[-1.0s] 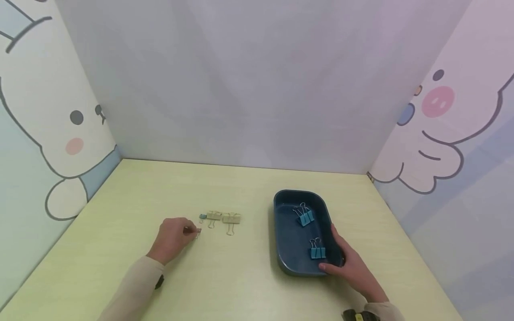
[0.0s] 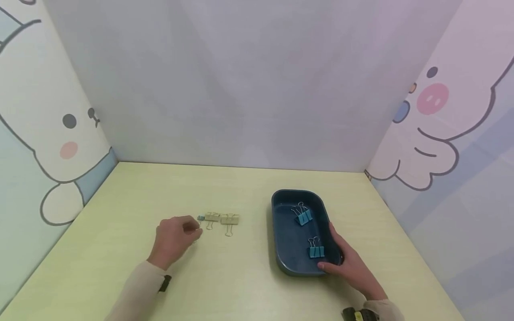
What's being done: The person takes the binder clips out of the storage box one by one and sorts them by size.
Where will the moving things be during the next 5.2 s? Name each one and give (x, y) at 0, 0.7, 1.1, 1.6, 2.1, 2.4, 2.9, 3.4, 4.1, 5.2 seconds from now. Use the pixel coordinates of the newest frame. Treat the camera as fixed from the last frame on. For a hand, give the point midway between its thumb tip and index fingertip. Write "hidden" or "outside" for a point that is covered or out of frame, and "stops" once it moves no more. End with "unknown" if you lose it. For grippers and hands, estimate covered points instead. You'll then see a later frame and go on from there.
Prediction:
medium blue binder clip: (316, 251) (316, 251) (316, 251) (316, 251) (316, 251) (316, 251) (315, 252) (316, 244) (292, 226) (223, 234)
left hand: (198, 233) (298, 231) (312, 233) (312, 238) (322, 231) (320, 234) (316, 242) (318, 237) (288, 218) (214, 239)

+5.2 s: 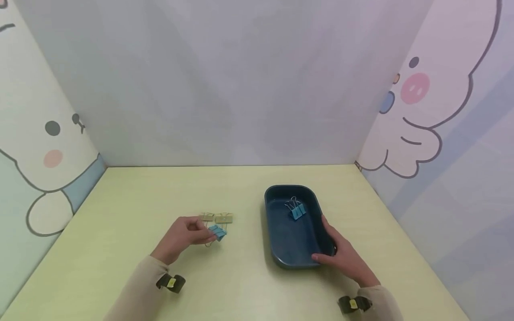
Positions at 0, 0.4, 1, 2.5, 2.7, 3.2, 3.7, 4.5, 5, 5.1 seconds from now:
medium blue binder clip: (217, 233) (210, 239) (205, 239) stops
left hand: (209, 239) (203, 245) (200, 246) (199, 246) (192, 243) (231, 226) (276, 202) (292, 195) (296, 199) (297, 199)

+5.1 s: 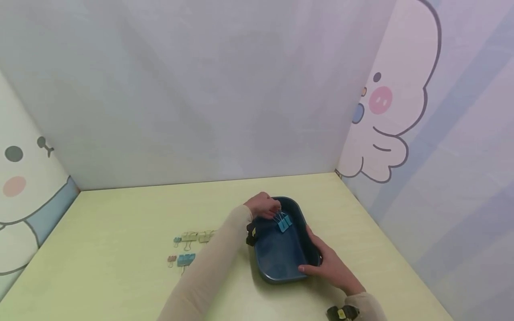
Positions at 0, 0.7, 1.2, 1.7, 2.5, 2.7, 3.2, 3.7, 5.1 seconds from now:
large blue binder clip: (284, 222) (282, 227) (278, 231) (279, 231) (274, 222) (256, 221) (232, 235) (218, 251) (210, 260)
left hand: (281, 210) (278, 216) (278, 222) (277, 222) (263, 218) (244, 220) (219, 240) (206, 258) (207, 273)

